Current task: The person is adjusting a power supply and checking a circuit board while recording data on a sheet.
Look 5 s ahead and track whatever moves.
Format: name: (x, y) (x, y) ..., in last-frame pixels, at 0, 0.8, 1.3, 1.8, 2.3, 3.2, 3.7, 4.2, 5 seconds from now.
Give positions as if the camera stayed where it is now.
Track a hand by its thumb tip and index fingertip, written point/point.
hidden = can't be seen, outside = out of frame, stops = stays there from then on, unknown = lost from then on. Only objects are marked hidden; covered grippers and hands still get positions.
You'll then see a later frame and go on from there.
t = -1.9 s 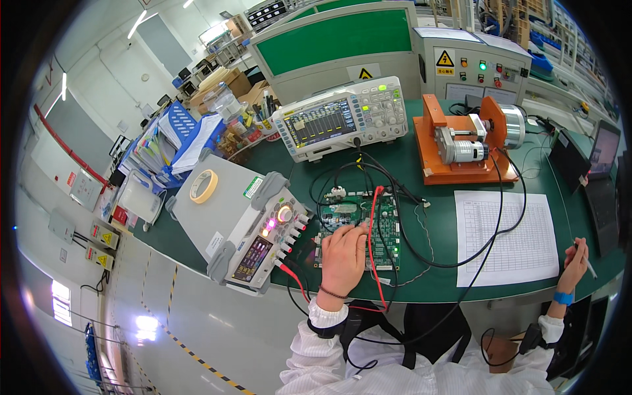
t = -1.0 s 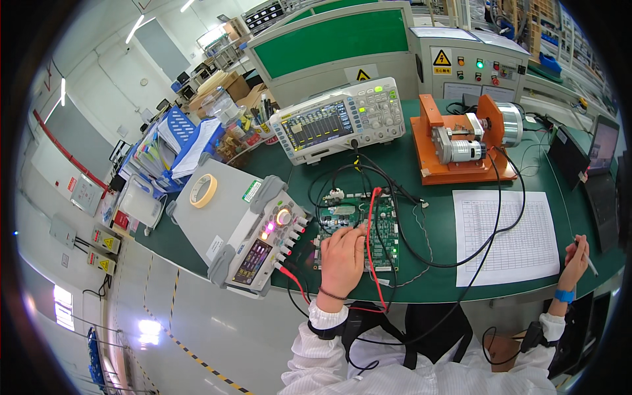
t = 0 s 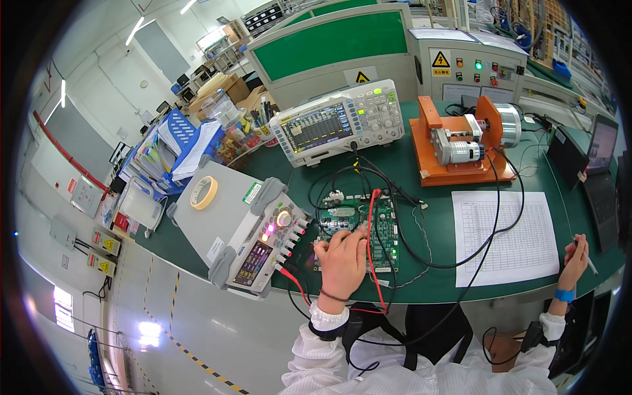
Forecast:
grey pen: (587, 257) (586, 257) (586, 257) (583, 254) (575, 235) (556, 251) (556, 252) (556, 249) (584, 258)
left hand: (363, 242)/(363, 232) (364, 242)/(364, 231) (362, 240)/(364, 230) (359, 240)/(362, 232) (362, 245)/(361, 225) (516, 296)/(528, 277) (515, 297)/(529, 277) (516, 295)/(530, 275) (346, 248)/(348, 236)
right hand: (583, 239)/(576, 234) (583, 238)/(576, 235) (582, 238)/(575, 234) (580, 236)/(572, 232) (567, 223)/(557, 224) (538, 249)/(540, 247) (539, 250)/(541, 248) (540, 248)/(541, 246) (581, 236)/(577, 225)

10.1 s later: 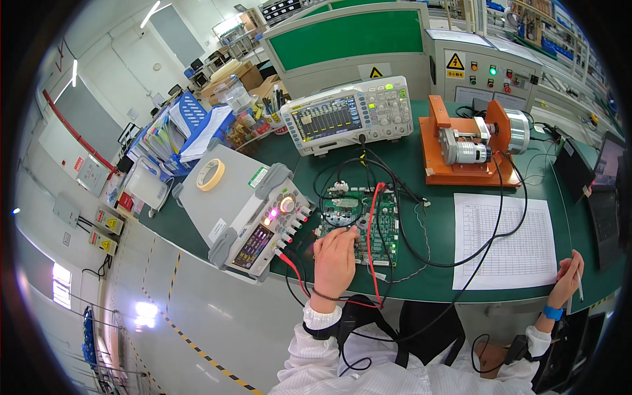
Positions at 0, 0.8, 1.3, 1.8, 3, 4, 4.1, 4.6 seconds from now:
grey pen: hidden hidden (578, 271) (568, 252) (555, 263) (569, 265) (568, 260) (566, 253)
left hand: (352, 241)/(356, 231) (352, 242)/(356, 234) (350, 242)/(354, 234) (346, 241)/(350, 237) (339, 240)/(344, 235) (358, 239)/(360, 233) (355, 241)/(358, 236) (293, 224)/(304, 213)

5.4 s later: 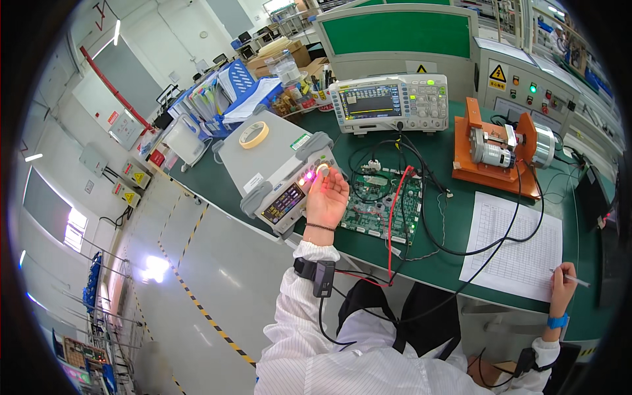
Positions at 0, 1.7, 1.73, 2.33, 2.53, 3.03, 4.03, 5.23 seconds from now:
grey pen: (570, 277) (570, 279) (570, 279) (578, 293) stops
left hand: (318, 172)/(328, 170) (346, 192)/(352, 186) (353, 195)/(357, 189) (365, 212)/(371, 198) (376, 215)/(382, 199) (373, 212)/(378, 198) (384, 212)/(389, 202) (386, 211)/(389, 206)
right hand: (558, 267)/(558, 272) (559, 268)/(559, 271) (559, 268)/(559, 271) (574, 272)/(571, 274) (575, 275)/(573, 277) (570, 275)/(570, 276) (576, 273)/(574, 275) (577, 274)/(574, 276)

